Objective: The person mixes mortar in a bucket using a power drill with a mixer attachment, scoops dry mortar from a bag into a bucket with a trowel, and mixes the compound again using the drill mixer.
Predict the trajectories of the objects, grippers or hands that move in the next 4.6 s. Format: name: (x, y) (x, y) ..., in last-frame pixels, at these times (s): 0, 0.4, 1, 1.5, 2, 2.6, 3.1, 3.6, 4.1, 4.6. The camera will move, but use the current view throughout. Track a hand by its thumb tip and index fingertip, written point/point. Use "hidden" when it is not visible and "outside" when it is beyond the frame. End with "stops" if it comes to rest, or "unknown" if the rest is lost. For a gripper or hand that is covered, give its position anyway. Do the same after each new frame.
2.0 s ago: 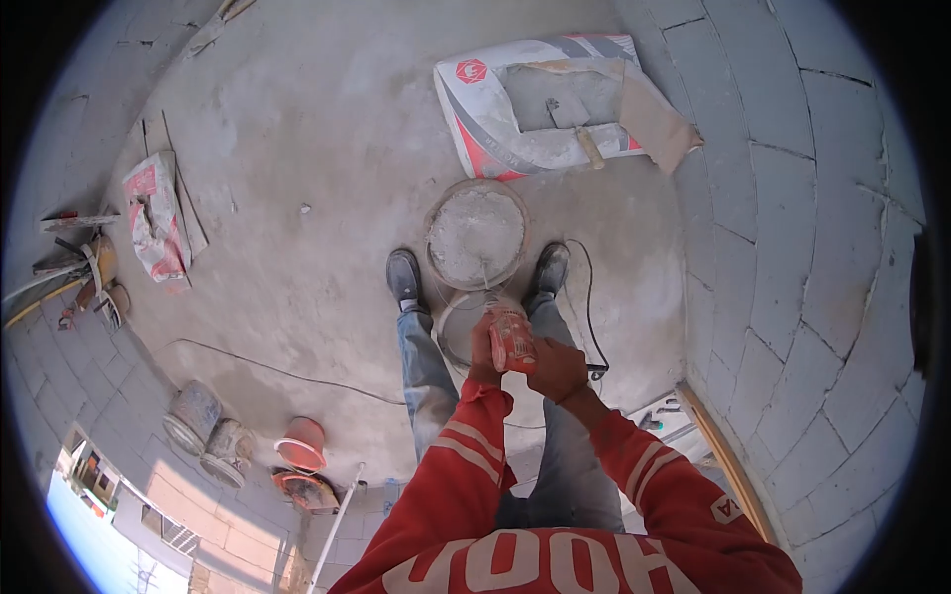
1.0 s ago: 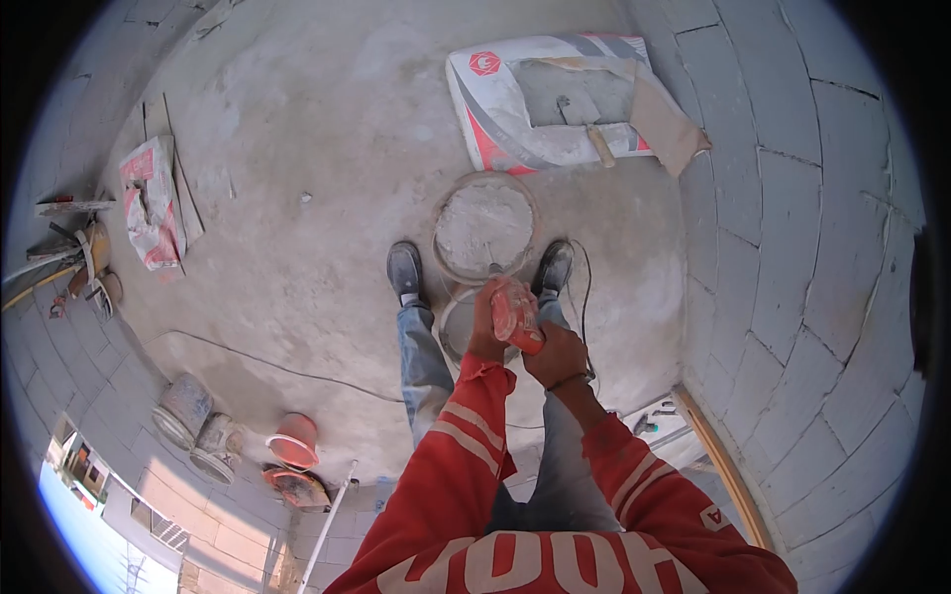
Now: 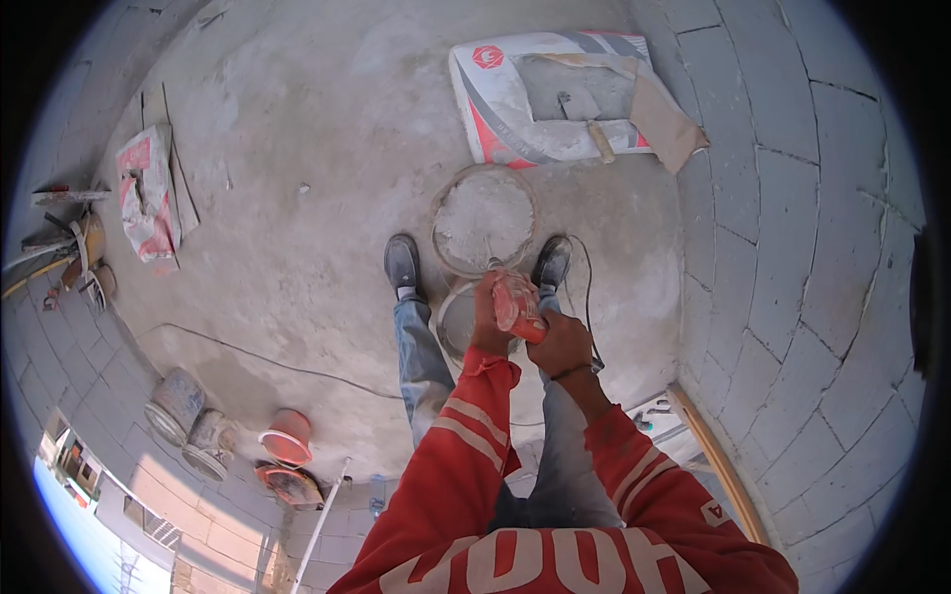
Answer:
red power drill with mixer attachment: (516, 303) (514, 308) (512, 313) (507, 307) (496, 308) (487, 302) (491, 302) (488, 299) (488, 292) (487, 290)
left hand: (500, 269)/(519, 274) (497, 272)/(515, 277) (495, 278)/(510, 282) (488, 272)/(512, 277) (477, 274)/(504, 280) (461, 268)/(493, 273) (469, 267)/(498, 272) (464, 267)/(492, 268) (466, 257)/(495, 263) (463, 255)/(494, 259)
right hand: (532, 334)/(541, 325) (527, 336)/(540, 331) (528, 341)/(541, 335) (525, 337)/(537, 327) (515, 338)/(527, 327) (505, 333)/(515, 320) (512, 333)/(522, 320) (507, 328)/(516, 310) stops

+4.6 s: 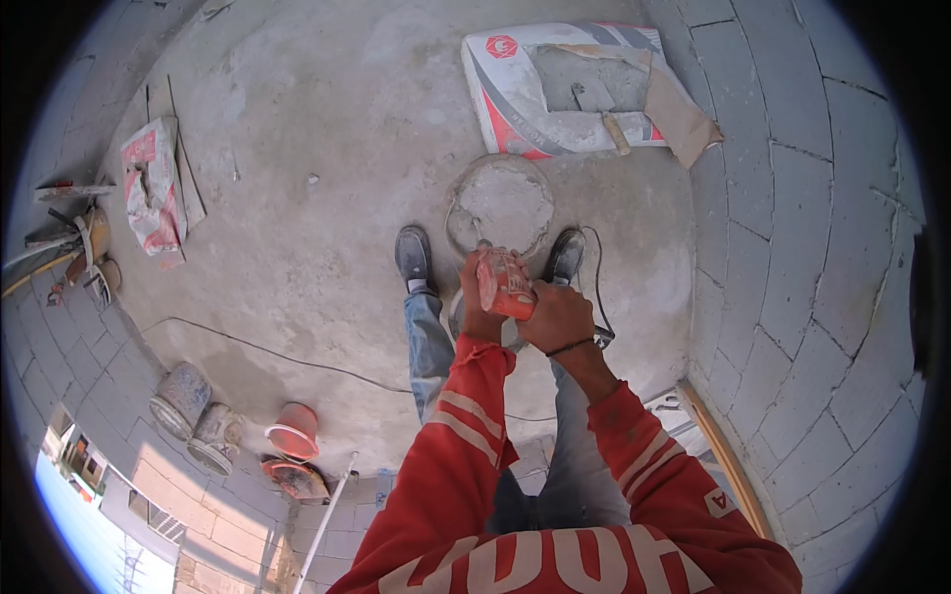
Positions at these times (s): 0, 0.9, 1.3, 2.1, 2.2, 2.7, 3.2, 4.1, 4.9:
red power drill with mixer attachment: (504, 281) (507, 282) (512, 285) (515, 288) (515, 288) (517, 294) (518, 301) (507, 299) (506, 282)
left hand: (479, 245)/(511, 250) (483, 246)/(509, 250) (488, 248)/(517, 255) (492, 251)/(521, 256) (490, 252)/(522, 256) (492, 258)/(524, 262) (496, 265)/(524, 268) (483, 261)/(516, 268) (479, 243)/(508, 249)
right hand: (524, 314)/(535, 300) (530, 315)/(537, 299) (532, 322)/(544, 308) (535, 319)/(547, 309) (533, 320)/(546, 309) (536, 327)/(548, 315) (537, 333)/(548, 320) (527, 328)/(538, 316) (526, 314)/(538, 302)

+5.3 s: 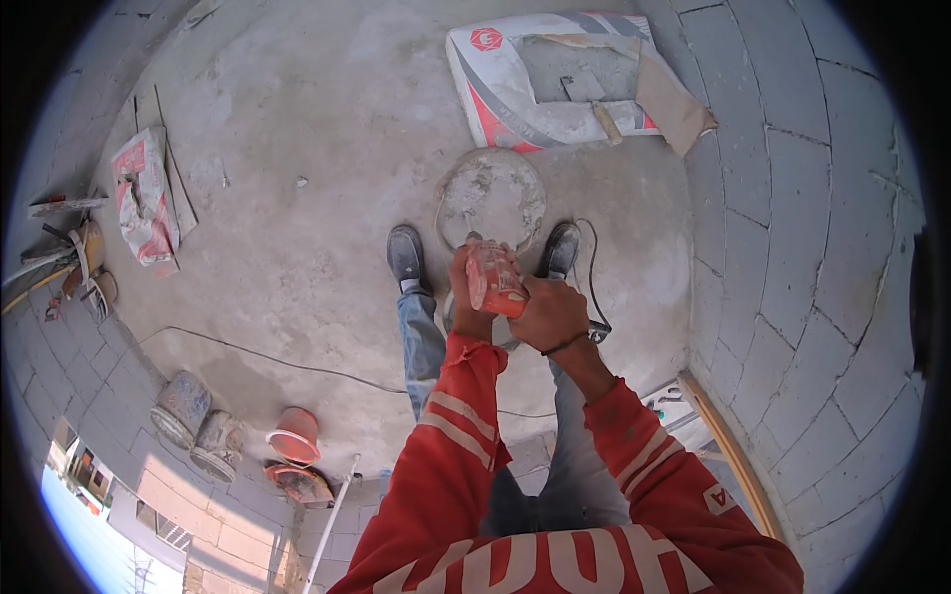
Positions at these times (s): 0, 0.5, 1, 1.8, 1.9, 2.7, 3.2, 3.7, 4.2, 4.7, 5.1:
red power drill with mixer attachment: (495, 278) (498, 269) (508, 259) (502, 244) (502, 243) (501, 246) (511, 243) (539, 267) (542, 302) (540, 293) (541, 292)
left hand: (469, 240)/(501, 245) (471, 230)/(499, 235) (483, 218)/(504, 223) (472, 209)/(503, 210) (470, 210)/(504, 208) (470, 215)/(503, 215) (479, 211)/(513, 211) (506, 235)/(539, 236) (518, 266)/(536, 266) (518, 252)/(534, 255) (521, 254)/(538, 259)
right hand: (518, 313)/(526, 293) (517, 308)/(526, 288) (528, 295)/(540, 283) (530, 276)/(539, 262) (529, 275)/(539, 259) (529, 282)/(540, 264) (537, 273)/(548, 257) (561, 290)/(572, 283) (554, 330)/(568, 324) stops

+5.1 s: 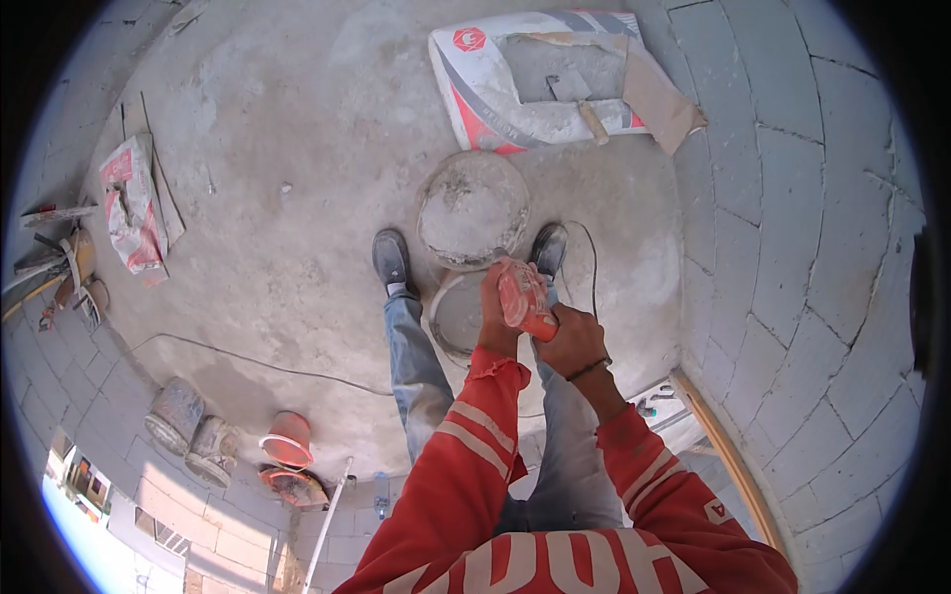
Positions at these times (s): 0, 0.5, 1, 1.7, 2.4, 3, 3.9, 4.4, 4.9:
red power drill with mixer attachment: (525, 298) (516, 305) (512, 293) (503, 314) (482, 324) (480, 330) (476, 339) (472, 301) (487, 279)
left hand: (503, 260)/(521, 265) (492, 267)/(520, 273) (490, 252)/(517, 262) (478, 279)/(495, 279) (456, 290)/(485, 289) outside (359, 356)/(433, 298) (455, 266)/(476, 264) (475, 240)/(484, 243)
right hand: (537, 330)/(552, 322) (529, 337)/(544, 331) (527, 326)/(538, 319) (520, 343)/(534, 335) (501, 354)/(511, 339) (508, 364)/(513, 346) (492, 360)/(500, 342) (485, 334)/(497, 319) (499, 316)/(509, 302)

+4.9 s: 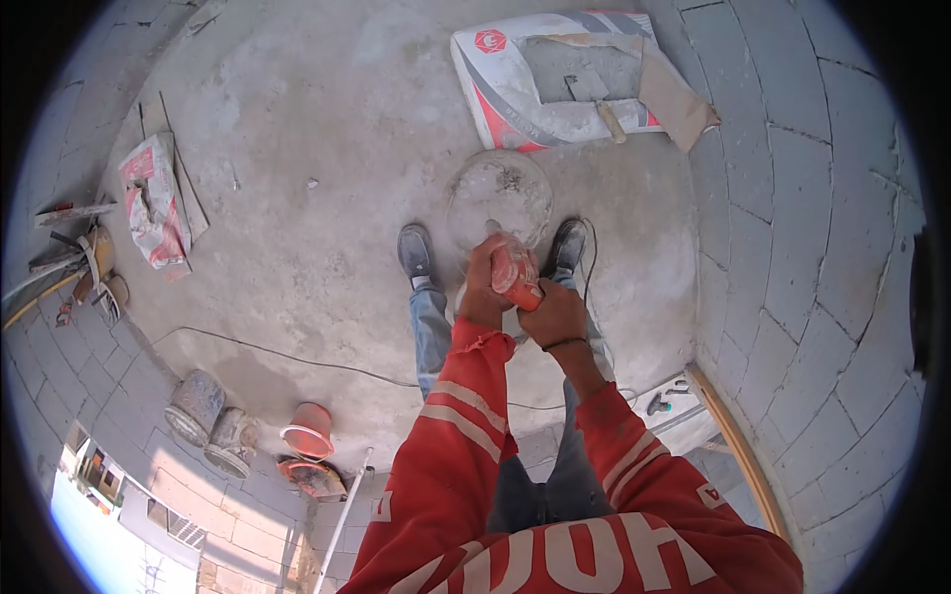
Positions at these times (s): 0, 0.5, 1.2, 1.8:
red power drill with mixer attachment: (514, 272) (530, 271) (542, 281) (550, 295)
left hand: (503, 235)/(511, 237) (523, 236)/(527, 239) (529, 246)/(538, 250) (536, 262)/(544, 263)
right hand: (525, 306)/(535, 293) (536, 308)/(545, 295) (551, 312)/(558, 301) (561, 323)/(570, 314)

